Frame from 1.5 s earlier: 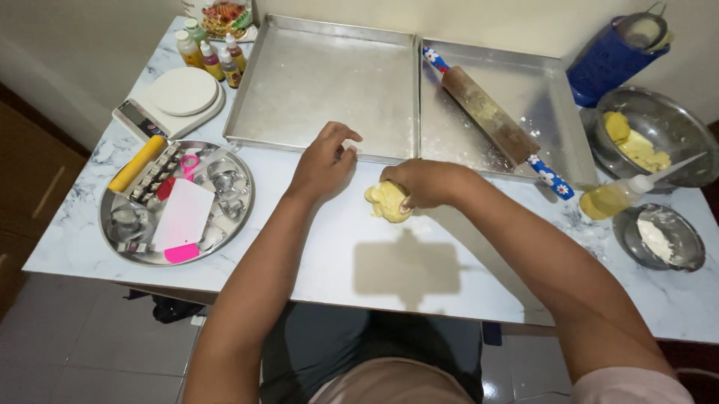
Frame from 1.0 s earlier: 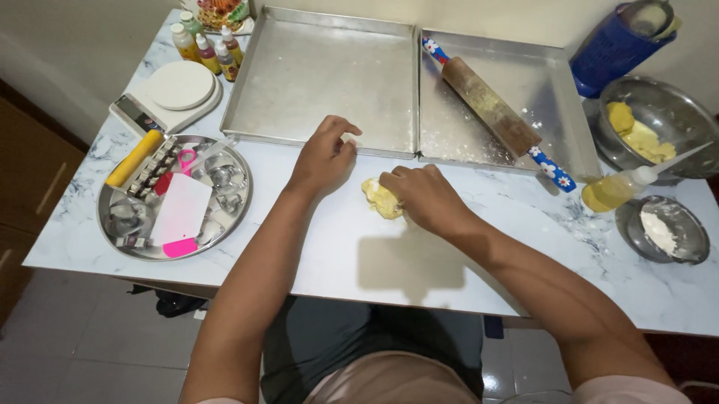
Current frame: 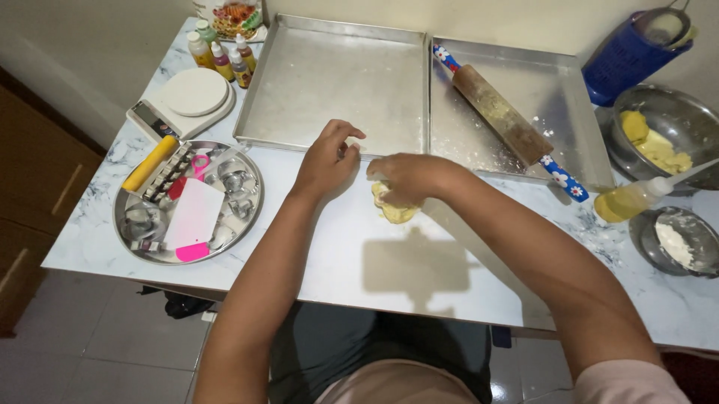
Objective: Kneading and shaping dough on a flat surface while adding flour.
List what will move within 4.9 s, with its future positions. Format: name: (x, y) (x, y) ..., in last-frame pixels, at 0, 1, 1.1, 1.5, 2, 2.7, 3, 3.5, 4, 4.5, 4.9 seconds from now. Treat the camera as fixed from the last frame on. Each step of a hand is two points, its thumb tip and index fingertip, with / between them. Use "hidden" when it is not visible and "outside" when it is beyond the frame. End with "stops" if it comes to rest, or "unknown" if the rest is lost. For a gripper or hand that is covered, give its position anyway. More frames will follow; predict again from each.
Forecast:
yellow dough lump: (394, 203) (415, 230) (416, 229) (404, 216) (393, 195) (398, 199) (394, 195) (383, 194) (384, 187) (384, 197) (428, 190)
right hand: (383, 203)/(372, 178) (433, 249)/(402, 204) (430, 244)/(400, 202) (414, 217)/(396, 203) (401, 184)/(386, 181) (416, 199)/(397, 179) (404, 203)/(393, 177) (393, 191)/(388, 182) (403, 197)/(384, 155) (396, 206)/(371, 192) (434, 198)/(426, 169)

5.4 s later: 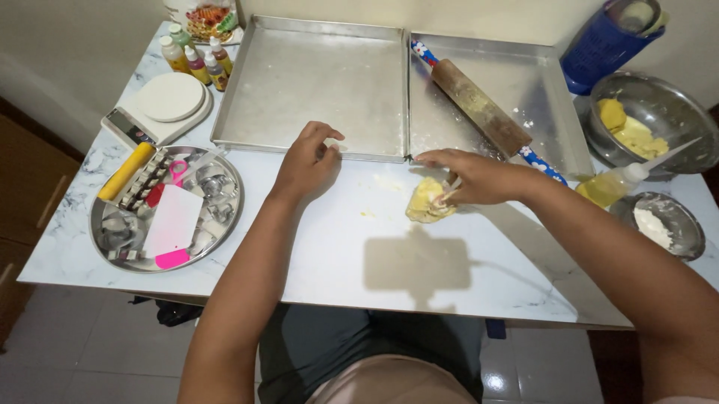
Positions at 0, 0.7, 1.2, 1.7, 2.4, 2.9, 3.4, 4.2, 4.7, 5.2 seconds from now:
yellow dough lump: (429, 201) (421, 200) (403, 192) (412, 205) (424, 223) (434, 230) (428, 205) (407, 215) (397, 203) (389, 192)
right hand: (437, 206)/(413, 159) (431, 202)/(411, 183) (415, 178)/(405, 172) (422, 208)/(411, 182) (423, 230)/(411, 209) (442, 252)/(417, 212) (433, 210)/(415, 188) (417, 211)/(399, 203) (405, 194)/(394, 189) (399, 182)/(390, 178)

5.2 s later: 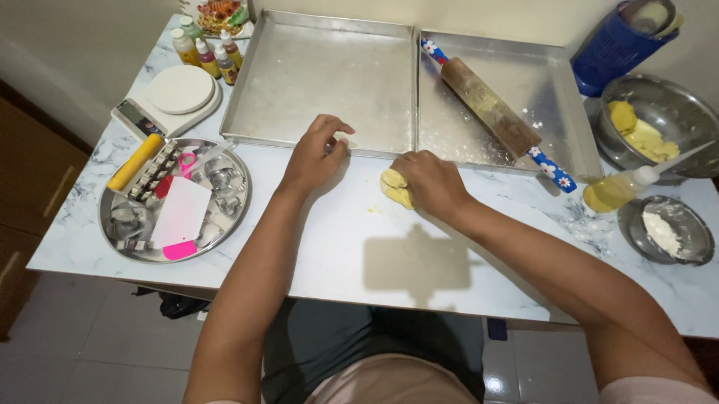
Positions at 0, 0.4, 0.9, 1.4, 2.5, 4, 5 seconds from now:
yellow dough lump: (397, 189) (405, 198) (395, 199) (402, 212) (402, 212) (399, 215) (430, 217)
right hand: (407, 179)/(398, 175) (413, 199)/(389, 172) (410, 212)/(386, 178) (427, 219)/(396, 174) (424, 195)/(405, 186) (401, 220)/(386, 195) (435, 211)/(422, 195)

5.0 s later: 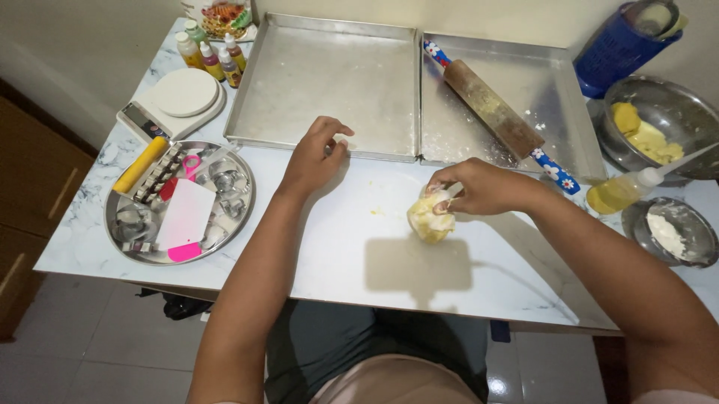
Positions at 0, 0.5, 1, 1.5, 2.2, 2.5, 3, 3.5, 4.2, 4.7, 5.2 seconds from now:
yellow dough lump: (431, 218) (416, 194) (417, 192) (410, 192) (400, 187) stops
right hand: (437, 212)/(424, 196) (422, 193)/(417, 176) (428, 194)/(413, 170) (423, 194)/(414, 172) (413, 174)/(404, 171) (413, 185)/(403, 167) (392, 154)/(406, 141) (391, 165)/(404, 140) (401, 172)/(409, 141) (398, 172)/(401, 151) (396, 172)/(398, 155)

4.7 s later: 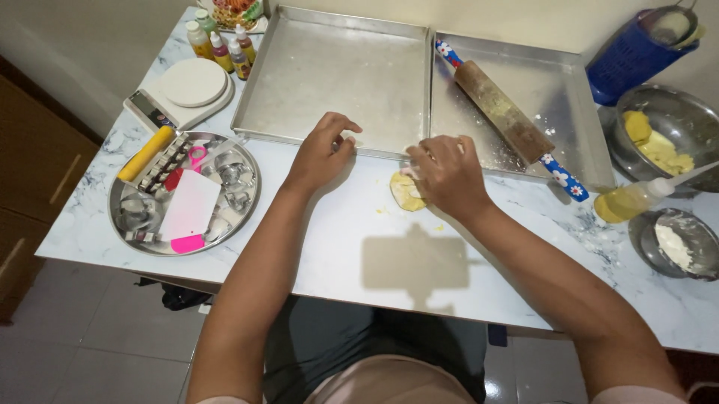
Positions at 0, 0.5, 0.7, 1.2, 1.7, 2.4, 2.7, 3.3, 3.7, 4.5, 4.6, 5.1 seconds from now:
right hand: (407, 172)/(411, 151) (406, 172)/(408, 155) (409, 175)/(406, 159) (412, 176)/(412, 159) (427, 162)/(421, 152) (430, 163)/(435, 140) (439, 156)/(446, 135) (439, 154)/(405, 146) (439, 148)/(393, 148) (429, 157)/(405, 140) (432, 164)/(424, 154) (459, 168)/(431, 170)

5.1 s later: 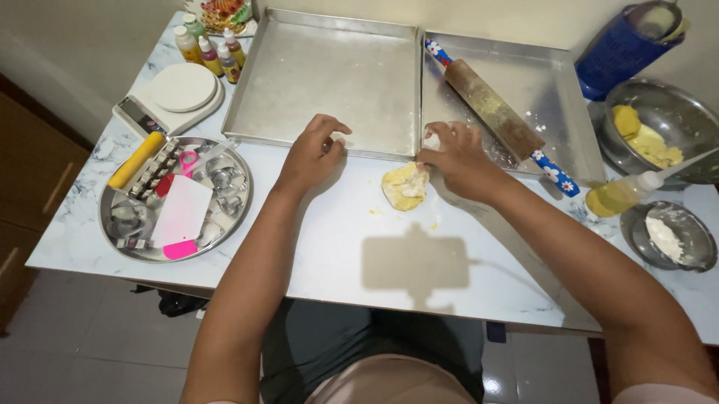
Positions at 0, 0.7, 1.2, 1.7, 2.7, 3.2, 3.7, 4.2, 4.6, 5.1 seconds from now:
yellow dough lump: (404, 186) (404, 186) (404, 186) (404, 186) (404, 186) (404, 186) (404, 186) (402, 195) (407, 197) (448, 185)
right hand: (451, 166)/(423, 169) (453, 174)/(423, 167) (428, 188)/(431, 165) (429, 190)/(430, 164) (437, 195)/(430, 168) (431, 206)/(432, 168) (410, 204)/(415, 184) (405, 219)/(374, 182) (413, 204)/(393, 189) (442, 199)/(439, 170)

